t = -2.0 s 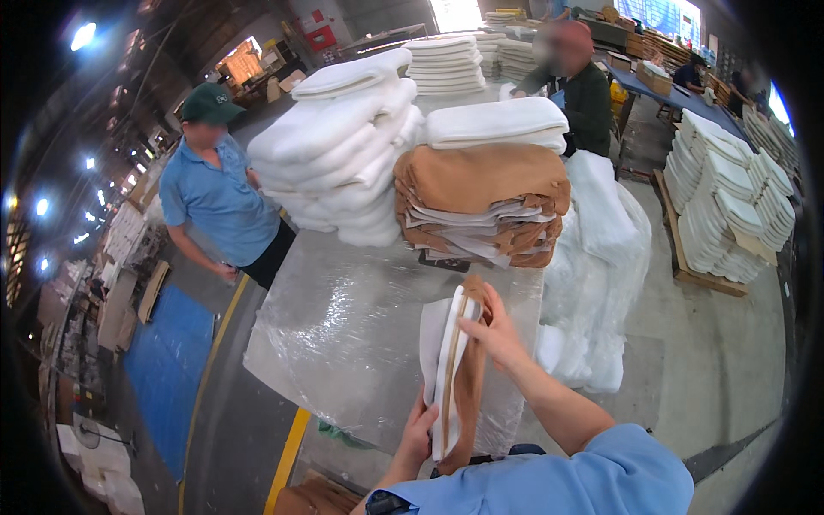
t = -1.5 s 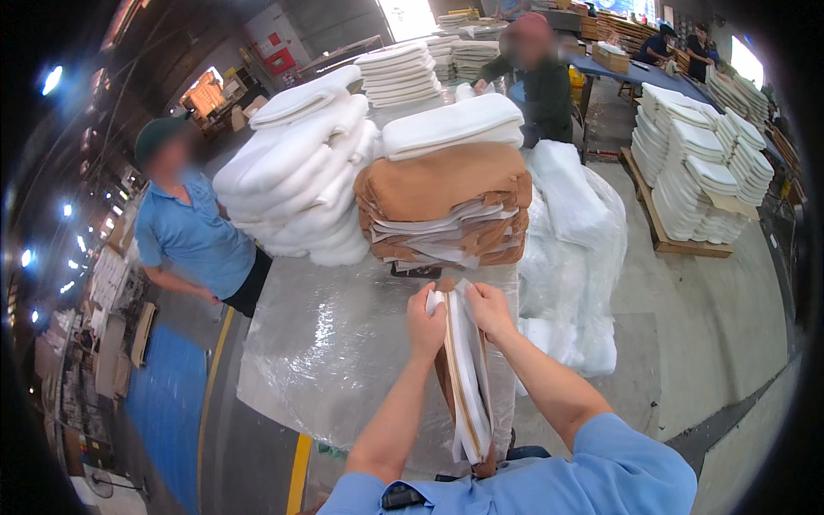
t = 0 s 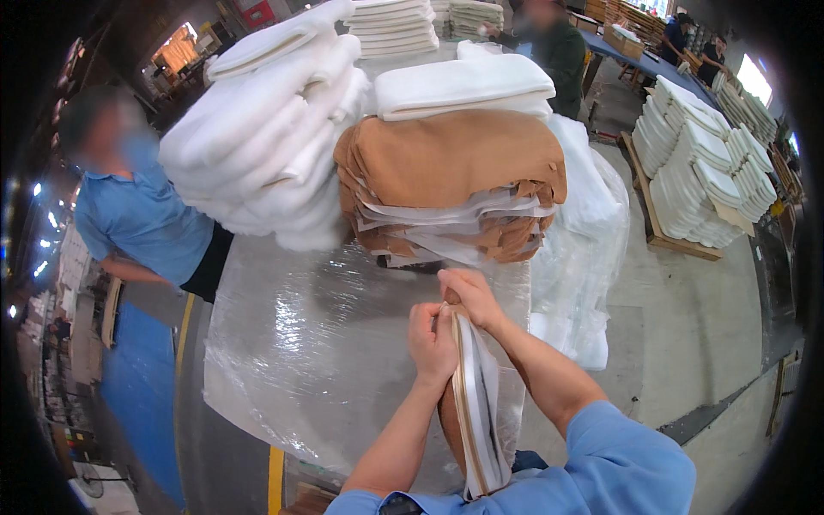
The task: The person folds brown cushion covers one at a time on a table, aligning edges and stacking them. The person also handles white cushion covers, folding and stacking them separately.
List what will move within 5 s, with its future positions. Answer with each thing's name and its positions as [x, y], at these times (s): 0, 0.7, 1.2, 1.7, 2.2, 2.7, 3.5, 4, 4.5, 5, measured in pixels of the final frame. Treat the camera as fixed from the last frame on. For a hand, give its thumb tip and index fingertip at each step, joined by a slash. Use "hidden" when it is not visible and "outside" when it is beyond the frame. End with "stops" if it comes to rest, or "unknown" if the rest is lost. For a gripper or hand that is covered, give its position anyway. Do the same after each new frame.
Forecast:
padded panel in brown cushion cover: [476, 402] [463, 388] [473, 397] [480, 387] [482, 390] [483, 395] [480, 389] [465, 394] [460, 434] [464, 449]
left hand: [447, 308]/[444, 311] [440, 236]/[454, 252] [449, 251]/[459, 257] [461, 271]/[469, 268] [472, 286]/[475, 274] [463, 298]/[467, 298] [431, 297]/[433, 293] [408, 458]/[415, 453] [381, 470]/[389, 459] [393, 486]/[401, 475]
right hand: [444, 270]/[447, 294] [471, 238]/[439, 251] [450, 256]/[453, 239] [487, 307]/[489, 296] [476, 289]/[479, 296] [467, 329]/[479, 326] [458, 273]/[448, 282] [502, 287]/[483, 293] [558, 364]/[537, 361] [562, 368]/[543, 364]

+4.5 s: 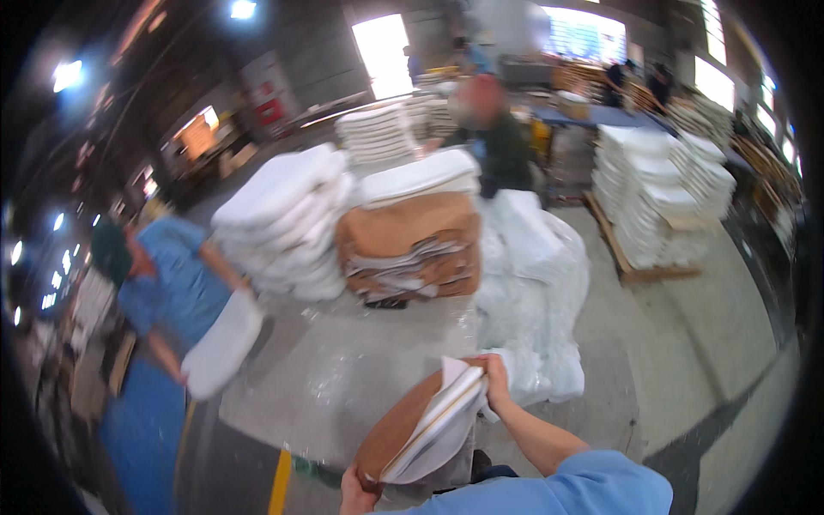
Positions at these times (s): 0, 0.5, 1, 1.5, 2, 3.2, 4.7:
padded panel in brown cushion cover: [422, 422] [428, 437] [424, 439] [415, 418] [394, 413] [447, 439] [437, 451]
left hand: [361, 464]/[369, 458] [370, 475]/[379, 470] [359, 482]/[372, 477] [334, 472]/[345, 465] [305, 465]/[325, 453] [425, 429]/[413, 431] [404, 433]/[400, 440]
right hand: [489, 353]/[475, 356] [497, 358]/[483, 360] [488, 365]/[487, 371] [458, 334]/[454, 348] [445, 325]/[435, 342] [456, 410]/[458, 391] [426, 407]/[426, 403]

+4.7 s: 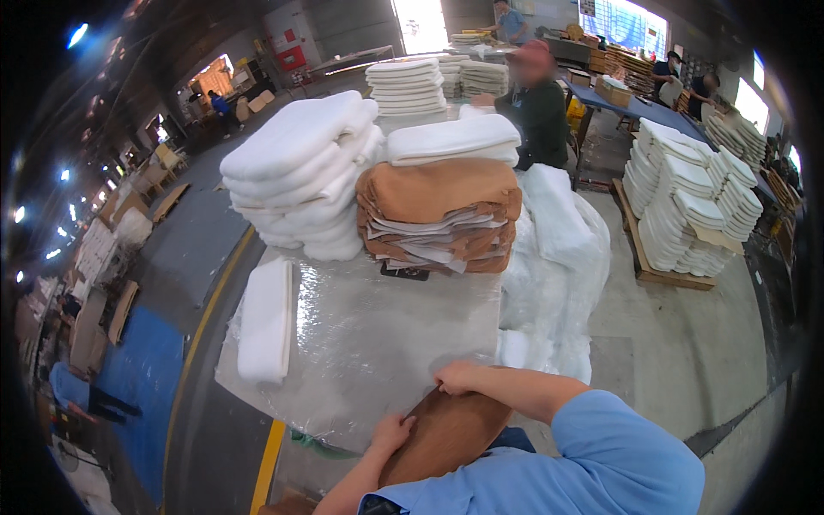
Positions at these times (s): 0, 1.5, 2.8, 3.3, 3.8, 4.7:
padded panel in brown cushion cover: [444, 438] [453, 437] [466, 431] [458, 399] [449, 398] [441, 416]
left hand: [414, 416]/[407, 422] [392, 424]/[386, 426] [379, 444]/[379, 449] [372, 407]/[372, 408] [366, 403]/[365, 400] [369, 422]/[367, 420]
right hand: [440, 390]/[440, 385] [442, 384]/[440, 383] [490, 387]/[501, 396] [368, 222]/[362, 200] [352, 187]/[332, 163] [483, 375]/[488, 385]

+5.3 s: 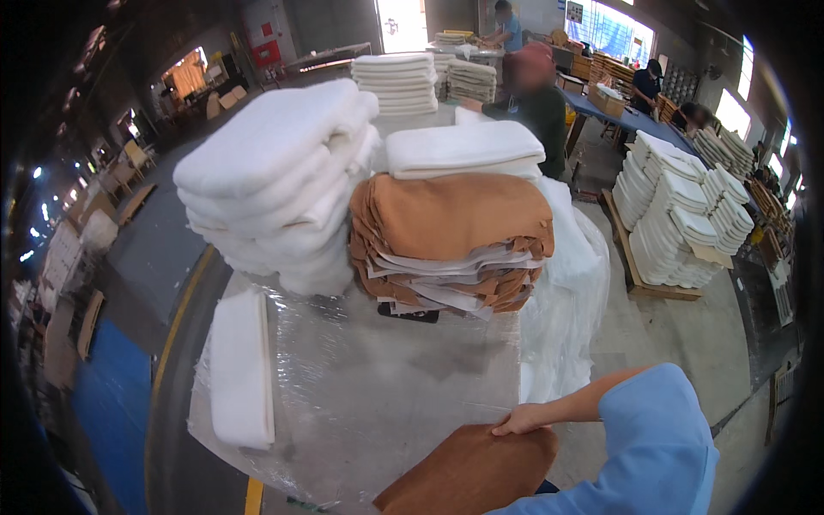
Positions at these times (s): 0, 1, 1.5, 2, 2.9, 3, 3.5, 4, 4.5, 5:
padded panel in brown cushion cover: [466, 474] [455, 483] [422, 443] [451, 445] [448, 447] [449, 445] [453, 428] [460, 436] [447, 441] [408, 440]
left hand: [393, 503]/[388, 501] outside/[365, 510] outside/[374, 503] [447, 435]/[397, 405] [420, 349]/[417, 349] [419, 348]/[417, 350] [414, 351]/[413, 353] [419, 355]/[416, 358] [388, 362]/[384, 355] outside
right hand: [488, 437]/[491, 434] [479, 409]/[488, 406] [460, 295]/[436, 315] [441, 363]/[444, 338] [427, 359]/[434, 355] [425, 360]/[431, 358] [425, 343]/[422, 353] [414, 338]/[404, 337] [402, 342]/[398, 339] [384, 330]/[385, 328]

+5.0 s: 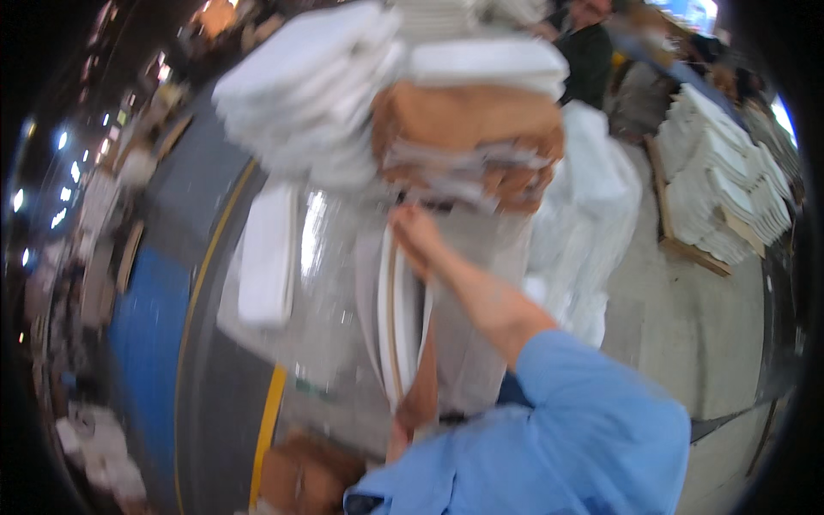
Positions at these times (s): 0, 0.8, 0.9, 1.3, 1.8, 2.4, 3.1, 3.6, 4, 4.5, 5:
padded panel in brown cushion cover: [402, 322] [414, 336] [421, 332] [425, 336] [422, 333] [419, 333] [420, 330] [416, 334] [421, 330] stops
left hand: [389, 425]/[404, 408] [328, 243]/[350, 252] [344, 238]/[369, 245] [342, 257]/[357, 246] [352, 270]/[359, 261] [344, 266]/[356, 265] [354, 266]/[361, 264] [350, 273]/[352, 265] [356, 264]/[351, 260] [361, 256]/[348, 255] [368, 258]/[358, 254]
right hand: [390, 216]/[392, 217] [476, 378]/[472, 380] [471, 368]/[470, 377] [390, 260]/[379, 241] [365, 253]/[360, 247] [363, 254]/[358, 255] [372, 257]/[367, 256] [359, 260]/[354, 255] [354, 243]/[357, 244] [364, 242]/[353, 237] [366, 246]/[362, 246]

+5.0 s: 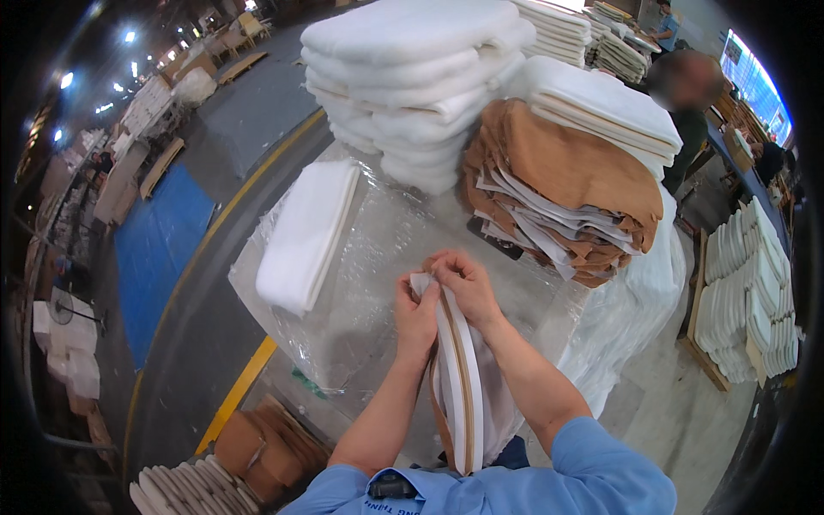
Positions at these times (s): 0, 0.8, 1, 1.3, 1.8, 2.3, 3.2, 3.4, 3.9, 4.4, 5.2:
padded panel in brown cushion cover: [463, 376] [460, 369] [463, 380] [466, 381] [450, 370] [447, 376] [445, 361] [444, 360] [461, 370] [472, 371] [500, 382]
left hand: [435, 282]/[425, 272] [419, 278]/[426, 274] [423, 281]/[424, 274] [431, 291]/[430, 284] [386, 245]/[393, 250] [469, 254]/[461, 264] [310, 347]/[332, 340] [343, 429]/[326, 400] [441, 470]/[419, 423] [481, 333]/[477, 290] [526, 278]/[527, 275]
right hand: [438, 268]/[433, 266] [435, 263]/[432, 266] [436, 268]/[434, 269] [444, 279]/[440, 279] [421, 283]/[417, 280] [420, 291]/[412, 283] [556, 368]/[540, 351] [559, 303]/[535, 293] [514, 273]/[518, 254] [517, 281]/[510, 281] [525, 287]/[531, 297]

